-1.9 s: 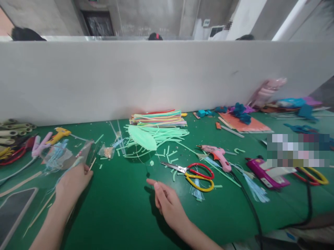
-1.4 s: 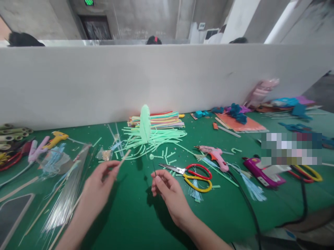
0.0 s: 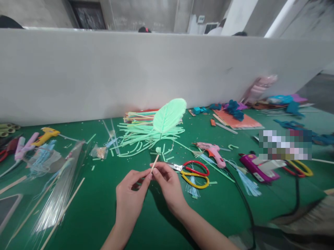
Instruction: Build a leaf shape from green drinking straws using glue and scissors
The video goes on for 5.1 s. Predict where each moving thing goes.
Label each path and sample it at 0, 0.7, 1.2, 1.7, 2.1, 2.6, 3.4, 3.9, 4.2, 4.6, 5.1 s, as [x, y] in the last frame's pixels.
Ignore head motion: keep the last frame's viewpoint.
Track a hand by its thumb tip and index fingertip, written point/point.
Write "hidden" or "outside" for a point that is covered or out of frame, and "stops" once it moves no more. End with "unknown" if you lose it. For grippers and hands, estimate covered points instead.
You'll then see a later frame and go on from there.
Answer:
green leaf on a wire stem: [170, 116] [170, 119] [168, 117] [158, 122] [142, 137] [141, 139] [142, 134] [156, 131] [156, 132] [168, 132] [173, 133]
wooden skewer: [143, 189] [144, 193] [145, 195] [116, 187] [108, 187] [108, 187] [108, 187] [108, 187] [111, 187] [146, 197] [149, 195]
left hand: [151, 175]/[153, 171] [152, 175]/[151, 176] [152, 176]/[153, 176] [122, 177]/[121, 174] [100, 182]/[99, 179] [76, 189]/[74, 191] [94, 158]/[92, 161] [114, 166]/[109, 171] [119, 174]/[119, 180] [150, 196]/[151, 186] [151, 192]/[152, 181]
right hand: [153, 168]/[151, 166] [156, 161]/[152, 157] [156, 157]/[152, 153] [152, 165]/[150, 161] [146, 178]/[142, 178] [150, 179]/[145, 178] [151, 175]/[147, 177] [155, 171]/[151, 172] [155, 170]/[152, 169] [159, 168]/[155, 166] [159, 169]/[154, 164]

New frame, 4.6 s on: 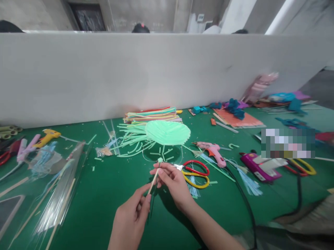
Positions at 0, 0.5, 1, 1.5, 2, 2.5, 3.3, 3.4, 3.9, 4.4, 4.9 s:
green leaf on a wire stem: [168, 133] [172, 133] [166, 133] [170, 136] [191, 125] [165, 98] [128, 168] [132, 193] [126, 174] [132, 137] [130, 140]
wooden skewer: [146, 198] [149, 195] [147, 197] [150, 199] [151, 192] [186, 171] [205, 194] [207, 194] [200, 197] [170, 202] [167, 205]
left hand: [150, 197]/[151, 187] [151, 192]/[152, 182] [151, 188]/[152, 181] [154, 188]/[154, 183] [155, 192]/[157, 196] [137, 185]/[143, 185] [85, 176]/[105, 168] [88, 176]/[107, 168] [92, 176]/[108, 167] [147, 164]/[149, 159] [144, 162]/[143, 158]
right hand: [158, 168]/[154, 167] [158, 170]/[153, 165] [153, 176]/[150, 166] [154, 173]/[148, 170] [163, 162]/[159, 163] [170, 148]/[168, 157] [181, 184]/[177, 193] [180, 188]/[180, 198] [172, 185]/[171, 195] [154, 176]/[154, 191] [154, 181]/[148, 179]

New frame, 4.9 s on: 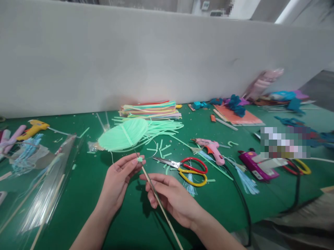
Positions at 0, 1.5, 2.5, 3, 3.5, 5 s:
green leaf on a wire stem: [124, 135] [121, 134] [128, 137] [128, 137] [128, 135] [139, 135]
wooden skewer: [162, 208] [160, 206] [159, 208] [157, 210] [156, 209] [152, 201]
left hand: [138, 159]/[138, 154] [138, 162]/[135, 156] [141, 163]/[144, 165] [142, 162]/[142, 165] [142, 163]/[140, 167] [140, 163]/[141, 164]
right hand: [149, 180]/[143, 177] [145, 176]/[140, 177] [143, 179]/[140, 176] [143, 178]/[140, 178] [144, 176]/[137, 178] [142, 166]/[134, 167]

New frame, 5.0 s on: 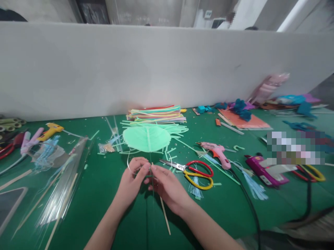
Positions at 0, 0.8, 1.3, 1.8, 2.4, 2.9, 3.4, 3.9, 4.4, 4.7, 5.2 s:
green leaf on a wire stem: [147, 138] [171, 134] [169, 135] [168, 136] [176, 135] [183, 128] [182, 127] [180, 127] [176, 129] [177, 133] [184, 161]
left hand: [149, 164]/[149, 166] [100, 142]/[96, 139] [101, 137]/[99, 134] [96, 132]/[98, 135] [158, 167]/[156, 169] [161, 168]/[160, 168] [162, 168]/[160, 169] [162, 169]/[160, 172] [163, 170]/[159, 170] [157, 167]/[156, 173] [139, 178]/[137, 186]
right hand: [151, 167]/[143, 168] [162, 160]/[160, 152] [161, 161]/[158, 153] [160, 161]/[158, 153] [165, 158]/[161, 154] [167, 159]/[162, 154] [166, 160]/[162, 156] [166, 161]/[161, 157] [163, 161]/[158, 158] [166, 159]/[162, 153] [195, 149]/[192, 155]

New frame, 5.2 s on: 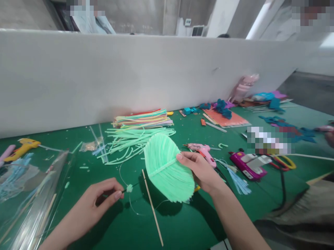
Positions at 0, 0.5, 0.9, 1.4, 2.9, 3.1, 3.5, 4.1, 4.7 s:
green leaf on a wire stem: [168, 168] [165, 168] [167, 172] [167, 169] [163, 167] [164, 166] [165, 166] [164, 162] [167, 160]
left hand: [123, 192]/[121, 201] [120, 194]/[116, 203] [122, 194]/[118, 203] [126, 191]/[125, 201] [125, 190]/[123, 200] [126, 190]/[124, 199] [127, 189]/[126, 198] [127, 187]/[127, 195] [112, 180]/[114, 178]
right hand: [177, 154]/[176, 160] [174, 156]/[172, 164] [169, 159]/[167, 168] [166, 166]/[163, 165] [167, 160]/[163, 161] [167, 160]/[163, 159] [167, 159]/[163, 158] [168, 157]/[165, 151] [170, 154]/[171, 152]

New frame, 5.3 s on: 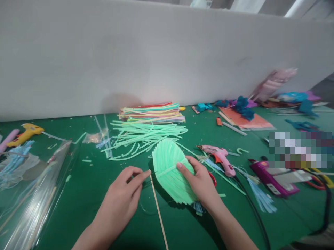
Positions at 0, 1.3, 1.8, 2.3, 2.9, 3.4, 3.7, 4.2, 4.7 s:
green leaf on a wire stem: [174, 171] [182, 164] [182, 164] [182, 164] [181, 181] [194, 167] [188, 164] [188, 164] [184, 163]
left hand: [141, 181]/[151, 173] [127, 184]/[136, 179] [130, 184]/[135, 180] [129, 181]/[135, 178] [117, 197]/[131, 188] [101, 226]/[124, 203] [109, 204]/[125, 195] [118, 195]/[127, 188] [120, 192]/[127, 187]
right hand: [178, 162]/[177, 160] [186, 156]/[186, 151] [186, 156]/[186, 152] [187, 156]/[187, 151] [176, 182]/[170, 180] [156, 189]/[149, 190] [156, 182]/[146, 185] [153, 179]/[143, 179] [154, 179]/[141, 178]

